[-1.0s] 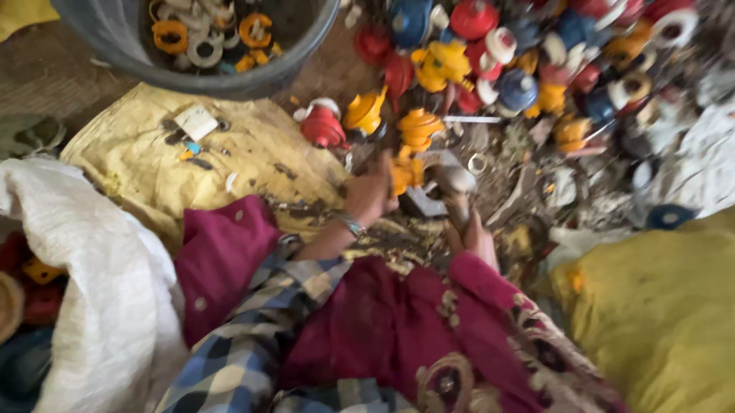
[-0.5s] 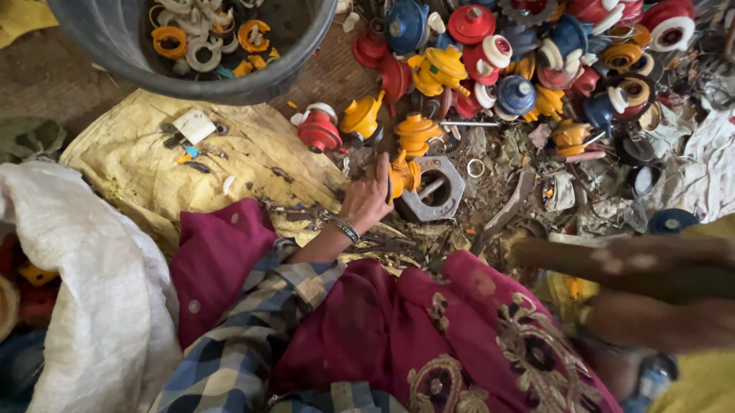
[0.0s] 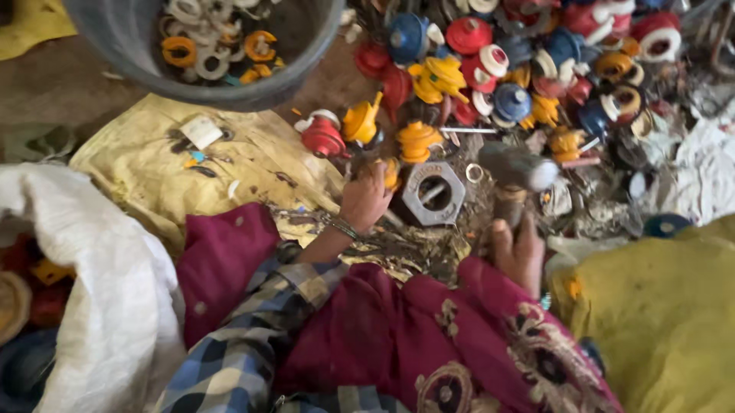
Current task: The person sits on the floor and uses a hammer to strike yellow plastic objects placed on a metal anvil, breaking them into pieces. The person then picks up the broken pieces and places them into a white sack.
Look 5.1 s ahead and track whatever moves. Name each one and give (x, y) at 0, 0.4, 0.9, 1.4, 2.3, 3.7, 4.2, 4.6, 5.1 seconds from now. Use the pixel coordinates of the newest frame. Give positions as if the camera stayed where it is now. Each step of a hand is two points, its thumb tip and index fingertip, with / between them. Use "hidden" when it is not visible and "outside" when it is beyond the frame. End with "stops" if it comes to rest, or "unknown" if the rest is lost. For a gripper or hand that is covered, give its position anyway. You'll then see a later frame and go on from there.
metal hammer with wooden handle: (513, 186) (456, 224) (453, 227) (454, 228) (449, 232) (454, 232) (453, 231) (519, 220) (464, 193)
yellow-orange regulator piece: (385, 174) (382, 175) (394, 180) (401, 179) (396, 184) (402, 185) stops
left hand: (390, 190)/(381, 162) (389, 181)/(383, 149) (379, 162)/(380, 156) (401, 191)/(390, 160) (389, 172)/(381, 163) (404, 194)/(395, 157) (405, 190)/(396, 150) (403, 191)/(395, 161) (402, 188)/(394, 165)
right hand: (499, 230)/(502, 225) (460, 253)/(467, 256) (449, 258)/(457, 253) (448, 259)/(457, 251) (444, 262)/(454, 250) (449, 261)/(458, 252) (445, 263)/(457, 256) (499, 253)/(500, 240) (459, 228)/(461, 226)

